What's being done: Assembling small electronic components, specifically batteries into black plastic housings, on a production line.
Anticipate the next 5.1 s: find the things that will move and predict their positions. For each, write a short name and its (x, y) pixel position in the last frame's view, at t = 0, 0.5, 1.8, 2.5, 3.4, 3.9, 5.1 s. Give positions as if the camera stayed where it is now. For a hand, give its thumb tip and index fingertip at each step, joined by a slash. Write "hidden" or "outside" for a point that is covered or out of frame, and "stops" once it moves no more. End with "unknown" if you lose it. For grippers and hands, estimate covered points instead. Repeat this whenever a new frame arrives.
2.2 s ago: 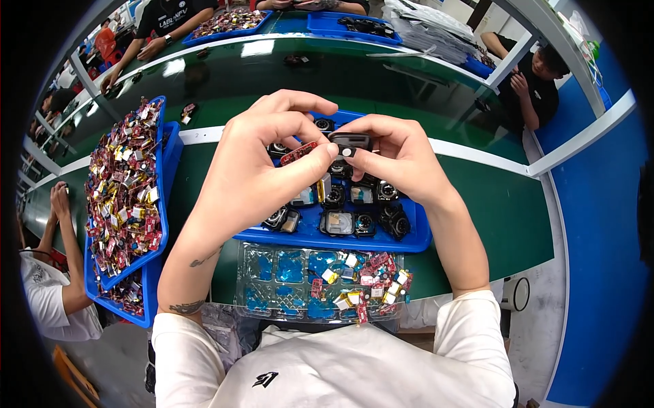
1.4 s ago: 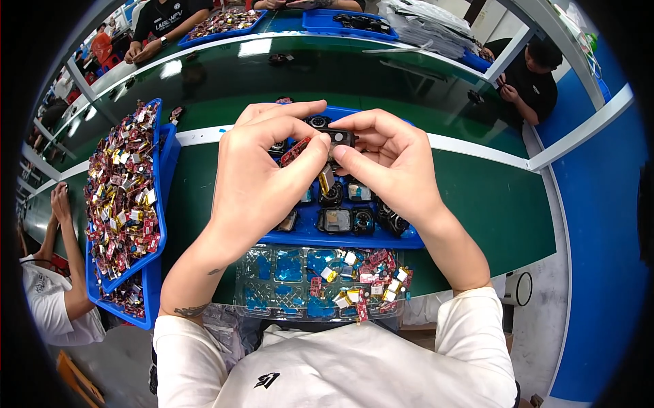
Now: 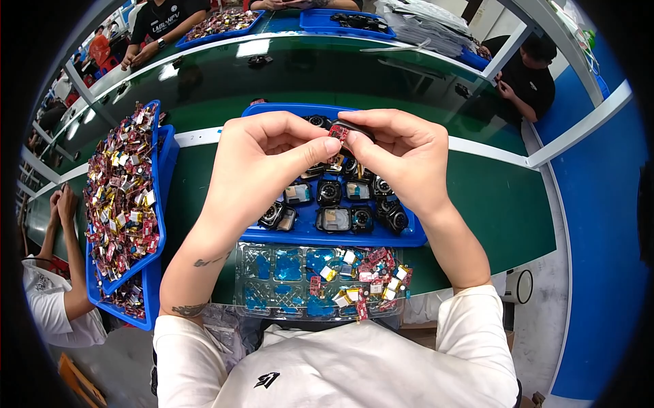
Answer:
black plastic housing: (354, 134) (368, 114) (388, 111) stops
red circuit board with battery: (340, 133) (359, 110) (388, 108) stops
red circuit board with battery: (316, 285) (316, 285) (304, 291) (315, 192) (338, 148) (332, 152) (309, 160)
left hand: (331, 146)/(328, 139) (311, 128)/(289, 136) (313, 117)/(308, 110) (323, 168)/(316, 166) (311, 149)/(302, 149) (330, 170)/(320, 158) (341, 167)/(335, 169)
right hand: (351, 135)/(342, 112) (372, 103)/(366, 95) (325, 279)/(318, 273) (334, 198)/(339, 185) (349, 157)/(355, 151) (362, 161)/(354, 145) (359, 154)/(354, 156)

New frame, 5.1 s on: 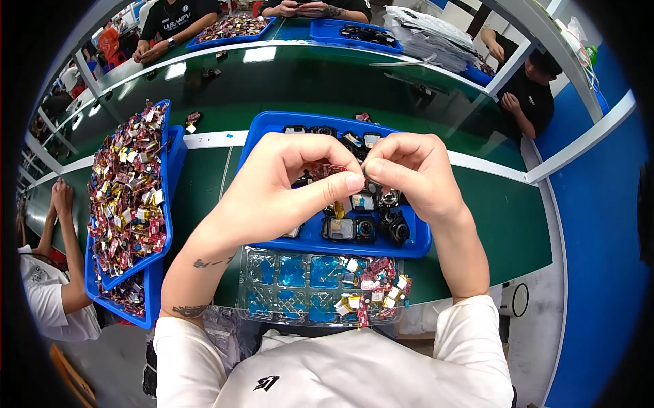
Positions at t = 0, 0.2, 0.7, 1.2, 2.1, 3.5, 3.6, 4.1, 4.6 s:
red circuit board with battery: (327, 170) (289, 148) (289, 146) (304, 159) (312, 165) (365, 155) (358, 151) stops
black plastic housing: (339, 228) (339, 228) (336, 228) (349, 159) (353, 165) (371, 157) (364, 152) stops
left hand: (353, 179)/(347, 180) (335, 153)/(331, 155) (330, 149)/(325, 153) (325, 153)/(322, 158) (330, 156)/(329, 157) (350, 167)/(340, 157) (350, 162)/(329, 156) (350, 160)/(324, 160) (350, 161)/(319, 163)
right hand: (369, 167)/(364, 168) (348, 198)/(354, 196) (346, 229)/(336, 210) (354, 156)/(348, 135) (354, 158)/(357, 143) (367, 154)/(381, 143) (363, 156)/(378, 143) (365, 153)/(379, 141) (368, 148)/(379, 137)

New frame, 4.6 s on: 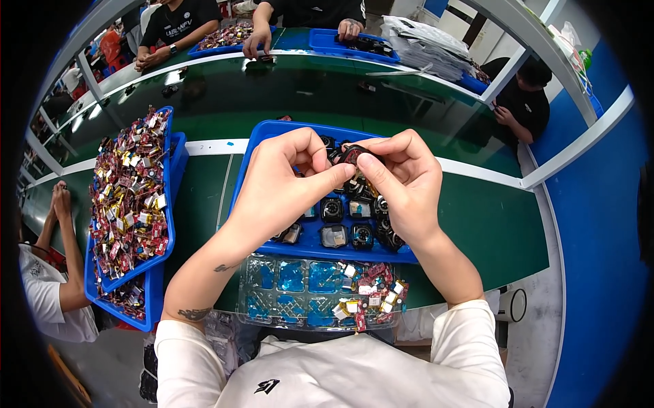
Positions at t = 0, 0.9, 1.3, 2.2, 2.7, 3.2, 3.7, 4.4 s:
red circuit board with battery: (350, 157) (407, 144) stops
black plastic housing: (358, 158) (406, 147) (406, 147) (406, 147) (406, 147) (406, 147) hidden hidden
red circuit board with battery: hidden (367, 270) (366, 272) (347, 179) (359, 173) (348, 169) (316, 172) (308, 170)
left hand: (346, 171)/(316, 172) (315, 137)/(301, 160) (340, 164)/(324, 178) (344, 186)/(329, 162) (331, 188)/(347, 178) (320, 164)/(327, 151) (337, 179)/(337, 176) (337, 172)/(332, 172)
right hand: (363, 158)/(373, 147) (392, 242)/(385, 233) (383, 271)/(374, 265) (356, 182)/(350, 167) (373, 160)/(368, 144) (359, 182)/(363, 169) (368, 176)/(367, 164) (361, 177)/(357, 170)

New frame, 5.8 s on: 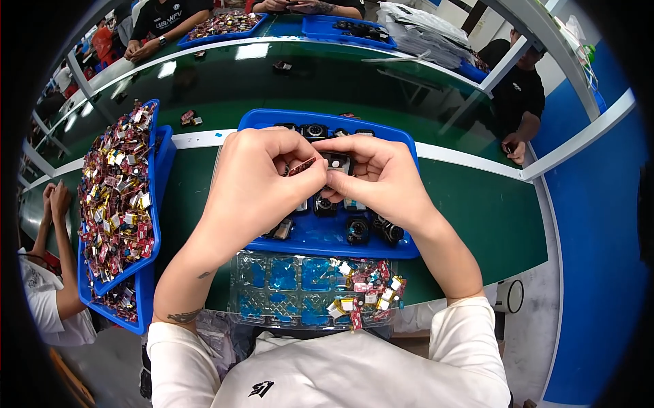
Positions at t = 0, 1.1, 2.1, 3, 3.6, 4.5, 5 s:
red circuit board with battery: (301, 167) (328, 149) (345, 141) (421, 126) (387, 145) hidden hidden
black plastic housing: (338, 164) (349, 149) (352, 143) (421, 130) (387, 147) hidden hidden
red circuit board with battery: hidden hidden hidden hidden (352, 273) (353, 157) (354, 164)
left hand: (318, 166)/(309, 168) (324, 154)/(318, 148) (334, 153)/(317, 150) (302, 118)/(298, 121) (322, 128)/(304, 147) (326, 163)/(321, 149) (329, 184)/(328, 175)
right hand: (329, 173)/(317, 146) (352, 140)/(336, 123) (347, 149)/(343, 125) (428, 122)/(430, 125) (358, 284)/(357, 275) (357, 140)/(348, 107) (366, 153)/(358, 97)

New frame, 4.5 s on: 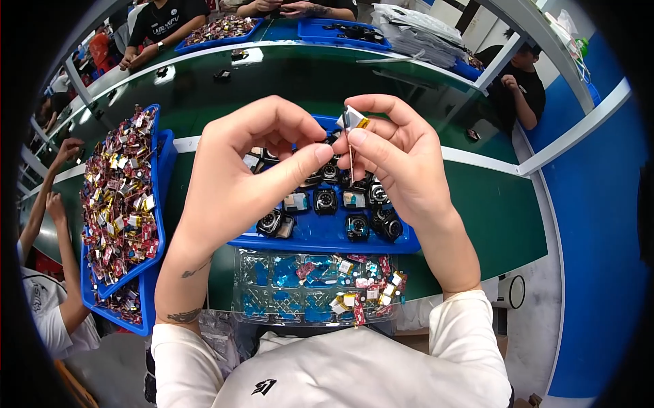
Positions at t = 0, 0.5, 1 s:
red circuit board with battery: (350, 153) (352, 160) (346, 167)
left hand: (326, 159)/(320, 146) (329, 179)/(327, 171) (328, 170)/(327, 173)
right hand: (354, 136)/(345, 106) (363, 149)/(354, 97) (362, 164)/(359, 109)

